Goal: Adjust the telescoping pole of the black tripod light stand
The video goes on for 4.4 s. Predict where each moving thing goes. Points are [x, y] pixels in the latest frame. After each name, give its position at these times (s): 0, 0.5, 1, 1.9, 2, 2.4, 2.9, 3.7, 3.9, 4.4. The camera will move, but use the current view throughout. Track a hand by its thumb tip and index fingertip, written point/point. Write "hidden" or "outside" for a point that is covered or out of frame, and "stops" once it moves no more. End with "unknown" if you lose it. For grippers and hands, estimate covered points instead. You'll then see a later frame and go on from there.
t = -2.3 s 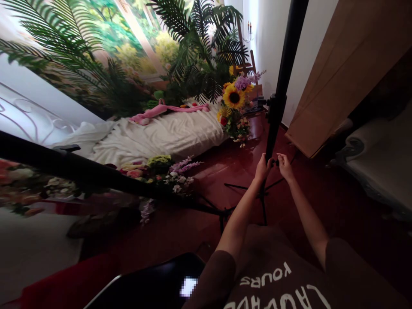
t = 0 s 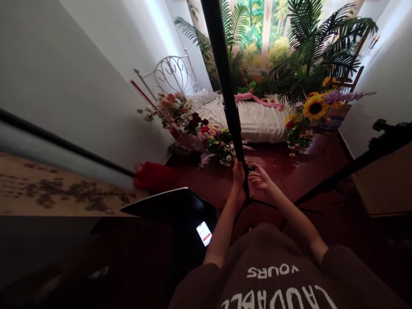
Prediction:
black tripod light stand: [234, 124] [235, 127] [236, 127] [234, 126] [235, 128] [235, 131] [236, 136] stops
right hand: [253, 166]/[258, 173] [252, 166]/[259, 172] [253, 169]/[260, 170] [231, 139]/[231, 116] [233, 147]/[233, 128] [234, 161]/[239, 145] [239, 165]/[241, 149] [252, 166]/[255, 162] [252, 166]/[254, 166] [251, 166]/[253, 172]

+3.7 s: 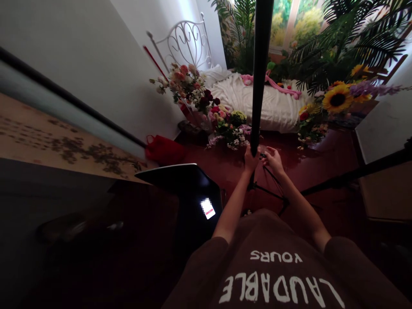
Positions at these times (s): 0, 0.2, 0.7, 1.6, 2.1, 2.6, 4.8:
black tripod light stand: [380, 165] [380, 165] [380, 165] [380, 165] [402, 151] [401, 153] [402, 159]
black tripod light stand: [256, 116] [257, 115] [257, 115] [260, 107] stops
left hand: [260, 147]/[256, 145] [260, 147]/[256, 146] [259, 147]/[256, 146] [281, 177]/[280, 174] [349, 181]/[348, 173] [347, 180]/[345, 174] unknown
right hand: [264, 151]/[266, 148] [263, 151]/[266, 152] [263, 151]/[263, 158] [311, 183]/[308, 186] [360, 187]/[346, 192] [353, 183]/[346, 188] [349, 174]/[362, 162]

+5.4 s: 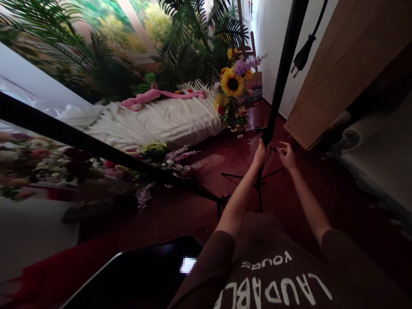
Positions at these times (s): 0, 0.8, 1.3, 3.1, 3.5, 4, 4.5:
black tripod light stand: [272, 118] [272, 120] [272, 121] [267, 135] stops
black tripod light stand: [106, 153] [106, 153] [106, 153] [116, 158] [115, 164] [116, 164] [104, 163]
left hand: [270, 145]/[262, 138] [270, 144]/[263, 136] [271, 144]/[264, 138] [175, 180]/[177, 176] [177, 180]/[177, 177] [176, 179]/[176, 176] [170, 181]/[175, 178]

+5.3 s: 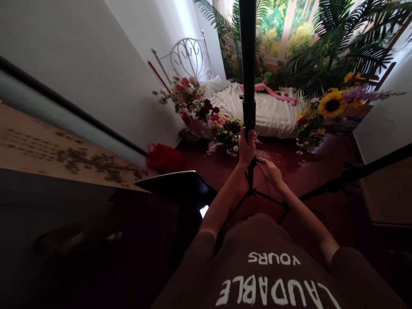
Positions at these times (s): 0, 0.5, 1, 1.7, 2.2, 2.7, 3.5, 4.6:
black tripod light stand: [355, 173] [355, 173] [355, 173] [355, 173] [355, 173] [355, 173] [382, 159] [385, 159]
black tripod light stand: [249, 118] [250, 118] [250, 119] [249, 120] [249, 122] [248, 119] [241, 109] [241, 109]
left hand: [251, 130]/[253, 133] [251, 130]/[252, 134] [254, 143]/[253, 143] [254, 144]/[249, 141] [253, 145]/[250, 141] [263, 169]/[252, 160] [346, 183]/[345, 176] [347, 184]/[346, 177]
right hand: [259, 166]/[259, 158] [259, 158]/[262, 165] [258, 159]/[258, 162] [259, 157]/[258, 171] unknown

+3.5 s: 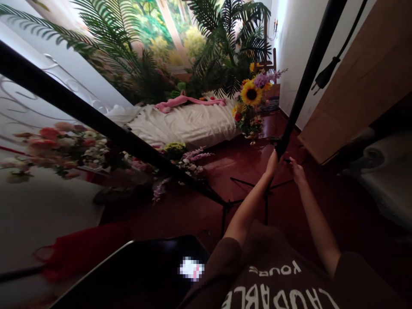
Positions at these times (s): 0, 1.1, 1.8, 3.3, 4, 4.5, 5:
right hand: [289, 156]/[288, 164] [278, 151]/[282, 149] [292, 126]/[294, 120] [287, 155]/[286, 164] [286, 161]/[288, 161] stops

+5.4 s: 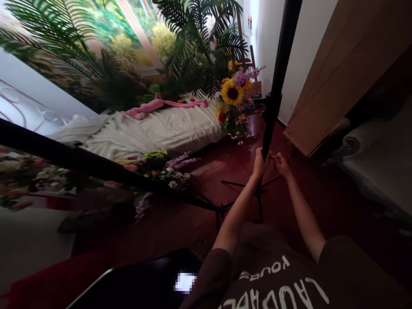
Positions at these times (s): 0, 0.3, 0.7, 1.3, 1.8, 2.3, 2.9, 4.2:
black tripod light stand: [84, 160] [84, 160] [84, 160] [111, 164] [114, 163] [115, 161] [120, 163] [124, 162]
left hand: [270, 153]/[266, 150] [268, 155]/[265, 150] [239, 194]/[237, 193] [164, 196]/[166, 190] [165, 190]/[174, 188] stops
right hand: [272, 155]/[276, 160] [273, 155]/[277, 160] [274, 155]/[279, 161] [226, 199]/[233, 201] [193, 183]/[198, 196] [188, 184]/[192, 191] [181, 188]/[190, 188] [179, 175]/[176, 174]

